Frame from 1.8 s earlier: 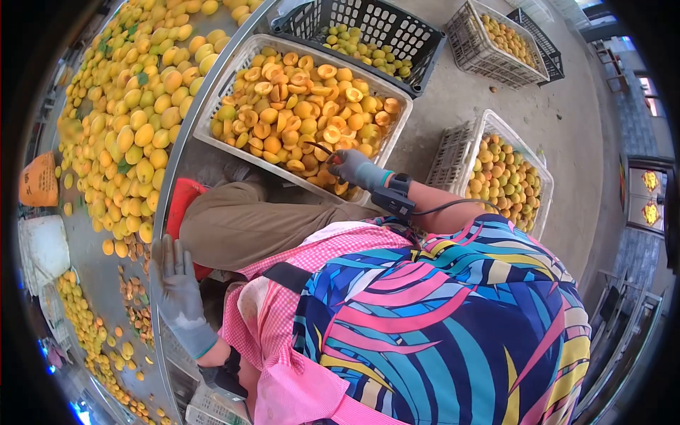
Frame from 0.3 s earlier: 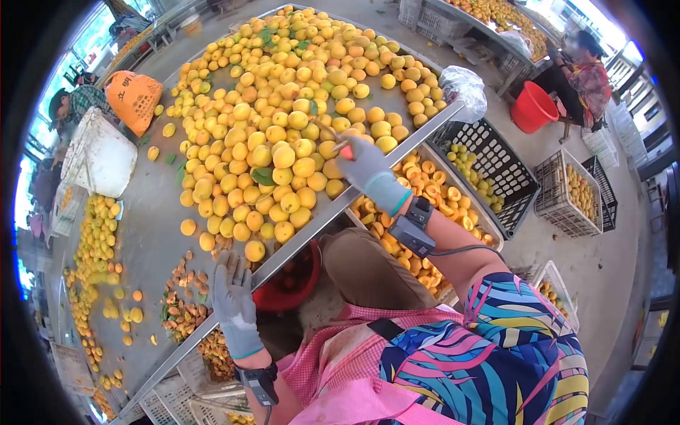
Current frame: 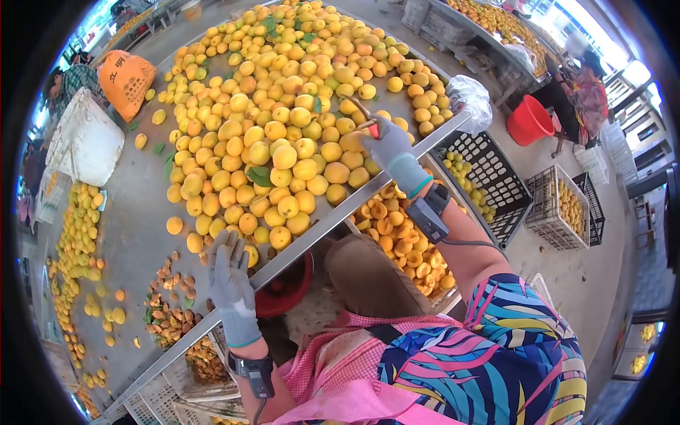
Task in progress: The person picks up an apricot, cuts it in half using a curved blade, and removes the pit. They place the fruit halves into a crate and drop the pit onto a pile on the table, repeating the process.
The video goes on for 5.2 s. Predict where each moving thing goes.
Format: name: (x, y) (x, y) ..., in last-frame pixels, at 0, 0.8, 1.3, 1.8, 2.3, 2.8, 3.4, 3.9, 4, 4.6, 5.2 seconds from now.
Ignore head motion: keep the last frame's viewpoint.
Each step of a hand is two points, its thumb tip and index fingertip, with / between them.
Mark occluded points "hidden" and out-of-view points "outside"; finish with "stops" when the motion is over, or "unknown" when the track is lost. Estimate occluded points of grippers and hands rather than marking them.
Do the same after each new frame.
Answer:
curved knife with red handle: (371, 123) (368, 124) (227, 220) (193, 251) (195, 276) (204, 272) (211, 270) (212, 269) (210, 269) (211, 264) (216, 267)
apricot (whole, then the half with the pit): hidden hidden (213, 243) (185, 272) (177, 280) (185, 273) (192, 272) (193, 268) (191, 269) (194, 264) (196, 265)
left hand: (218, 251)/(222, 233) (218, 245)/(219, 230) (220, 255)/(206, 224) (197, 276)/(175, 254) (173, 292)/(174, 261) (187, 282)/(184, 255) (192, 277)/(191, 254) (197, 274)/(194, 255) (194, 273)/(190, 254) (195, 271)/(200, 252) (187, 272)/(196, 254)
right hand: (362, 139)/(370, 123) (357, 140)/(370, 124) (215, 232)/(221, 235) (189, 255)/(187, 244) (198, 286)/(180, 258) (211, 283)/(190, 249) (222, 282)/(197, 247) (218, 279)/(195, 246) (216, 279)/(194, 246) (217, 275)/(196, 241) (219, 279)/(200, 244)

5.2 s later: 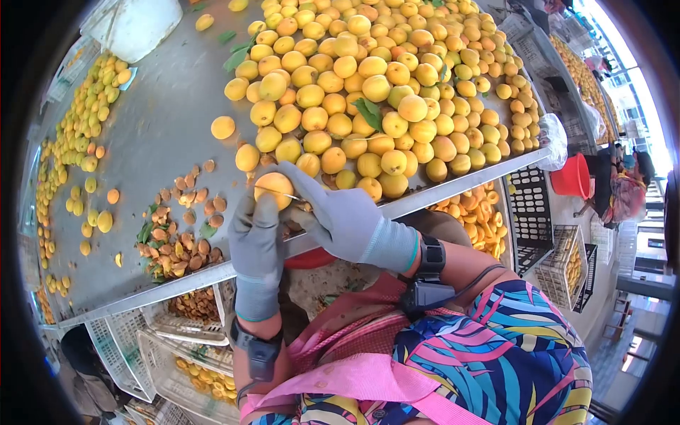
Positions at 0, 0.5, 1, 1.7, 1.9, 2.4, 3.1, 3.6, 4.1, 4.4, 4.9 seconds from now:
curved knife with red handle: (302, 202) (291, 206) (324, 237) (503, 268) (485, 265) (491, 258) (530, 262) (512, 271) (523, 247) (528, 262) (526, 265)
apricot (whole, then the half with the pit): (273, 190) (267, 196) (303, 222) (482, 280) (484, 277) (466, 275) (447, 270) stops
apricot half: hidden hidden hidden (502, 259) (483, 255) hidden hidden hidden hidden hidden hidden
left hand: (263, 197)/(272, 174) (280, 200)/(261, 173) (304, 220)/(294, 199) (488, 286)/(484, 256) (487, 282)/(488, 258) (471, 278)/(469, 255) (460, 275)/(454, 255) (452, 278)/(446, 261) (463, 281)/(455, 267) (464, 278)/(456, 264) (467, 278)/(458, 262)
right hand: (299, 219)/(289, 164) (292, 222)/(285, 165) (331, 256)/(323, 198) (505, 279)/(487, 274) (485, 270)/(475, 270) (489, 259)/(482, 262) (532, 252)/(521, 248) (503, 278)/(501, 267) (515, 242)/(506, 241) (530, 249)/(514, 258) (517, 258)/(512, 258)

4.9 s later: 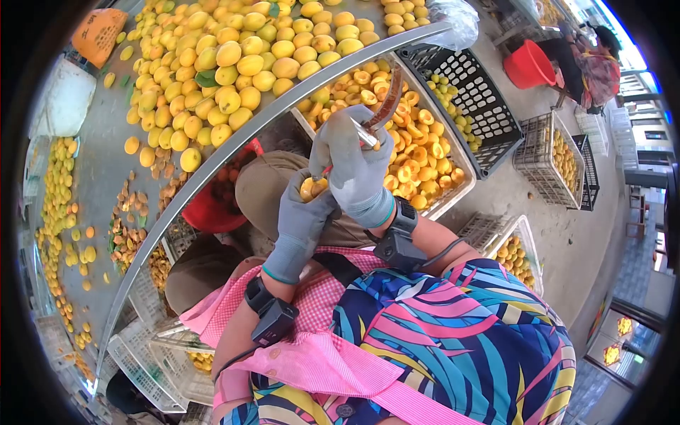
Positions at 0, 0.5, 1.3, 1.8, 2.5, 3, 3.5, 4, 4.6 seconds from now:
curved knife with red handle: (368, 130) (327, 136) (283, 220) (361, 119) (322, 166) (241, 166) (180, 182) (394, 148) (407, 175)
apricot (whole, then the half with the pit): (312, 188) (310, 200) (312, 199) (313, 198) (292, 189) (211, 208) (172, 232) (369, 159) hidden
apricot pit: hidden hidden hidden (315, 199) (266, 196) (230, 194) hidden hidden hidden
left hand: (338, 186)/(324, 171) (341, 200)/(331, 186) (333, 212)/(334, 191) (319, 214)/(326, 183) (304, 208)/(292, 168) (195, 211)/(218, 186) (159, 244)/(179, 210) (230, 187)/(244, 159) (225, 180)/(243, 157)
right hand: (330, 123)/(330, 129) (299, 150)/(294, 154) (272, 259)/(274, 239) (316, 136)/(310, 131) (310, 181)/(301, 183) (228, 187)/(219, 186) (170, 203)/(176, 192) (377, 162)/(378, 151) (400, 185)/(401, 182)

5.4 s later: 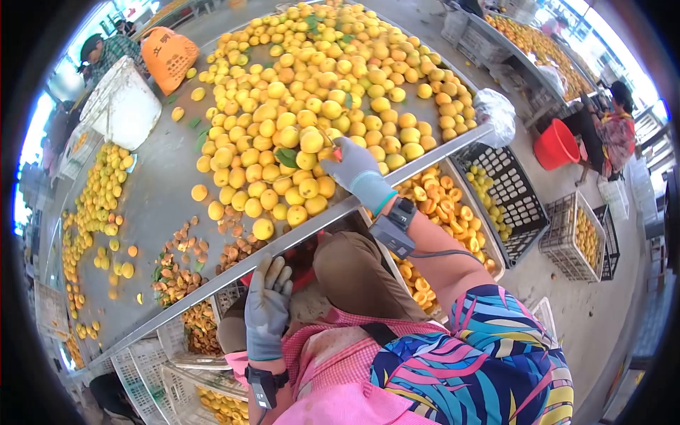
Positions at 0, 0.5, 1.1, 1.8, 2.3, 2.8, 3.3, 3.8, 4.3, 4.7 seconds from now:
curved knife with red handle: (336, 151) (309, 215) (276, 265) (272, 298) (274, 301) (275, 302) (285, 298) (285, 295) (306, 288) (314, 288)
apricot (whole, then the half with the pit): (327, 155) (280, 225) (249, 285) (242, 292) (246, 292) (247, 293) (258, 292) (264, 287) (289, 279) (297, 279)
left hand: (256, 272)/(267, 255) (260, 248)/(276, 227) (268, 295)/(236, 260) (235, 301)/(231, 272) (244, 299)/(243, 275) (244, 303)/(252, 278) (256, 303)/(263, 278) (256, 291)/(270, 276) (275, 282)/(290, 264) (293, 282)/(298, 266)
right hand: (325, 163)/(337, 146) (292, 237)/(285, 187) (257, 290)/(249, 255) (267, 315)/(258, 273) (271, 314)/(258, 268) (273, 313)/(259, 266) (283, 311)/(269, 263) (292, 306)/(282, 263) (307, 302)/(299, 256) (315, 302)/(309, 258)

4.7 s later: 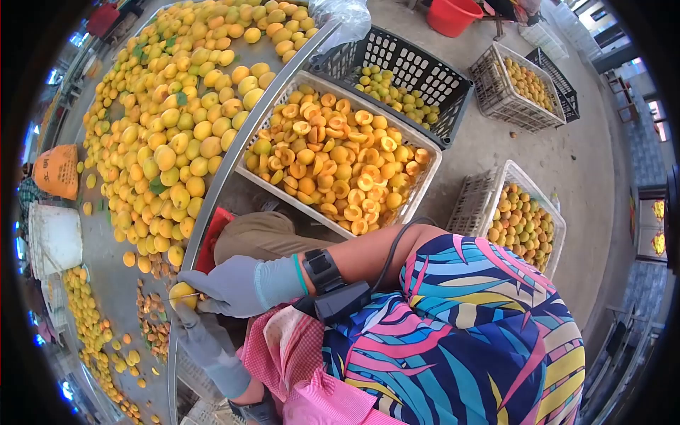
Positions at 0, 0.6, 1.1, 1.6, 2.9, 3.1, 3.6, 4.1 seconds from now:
curved knife with red handle: (201, 295) (204, 297) (206, 299) (235, 285) (407, 167) (380, 160) (262, 203) (241, 225)
apricot (whole, then the half with the pit): (183, 296) (184, 304) (187, 301) (216, 288) (271, 260) (276, 254) (267, 259) (269, 264)
left hand: (177, 303)/(183, 283) (176, 306)/(180, 288) (187, 295)/(189, 286) (217, 286)/(213, 272) (273, 259)/(265, 236) (283, 256)/(271, 230) (285, 256)/(273, 244) (287, 253)/(273, 240)

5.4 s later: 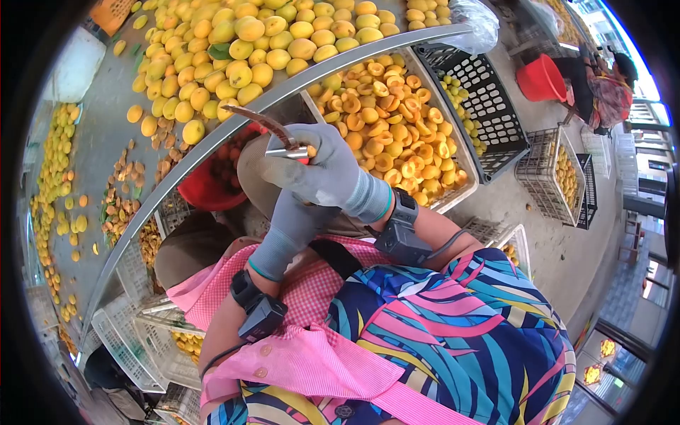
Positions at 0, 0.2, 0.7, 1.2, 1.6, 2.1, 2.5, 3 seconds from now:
curved knife with red handle: (295, 152) (281, 173) (280, 196) (273, 200) (283, 176) (372, 102) (275, 154) (253, 167)
apricot (whole, then the half with the pit): hidden hidden hidden hidden hidden (303, 184) (254, 183) (230, 193)
left hand: (331, 202)/(326, 178) (323, 212)/(326, 190) (331, 220)/(340, 195) (331, 227)/(343, 209) (335, 242)/(339, 214) (317, 210)/(317, 163) (276, 204)/(253, 159) (255, 211)/(231, 166)
right hand: (268, 166)/(268, 160) (256, 208)/(256, 185) (266, 238)/(266, 222) (260, 242)/(265, 221) (267, 209)/(267, 208) (344, 98)/(330, 115) (251, 173)/(258, 158) (233, 178)/(231, 194)

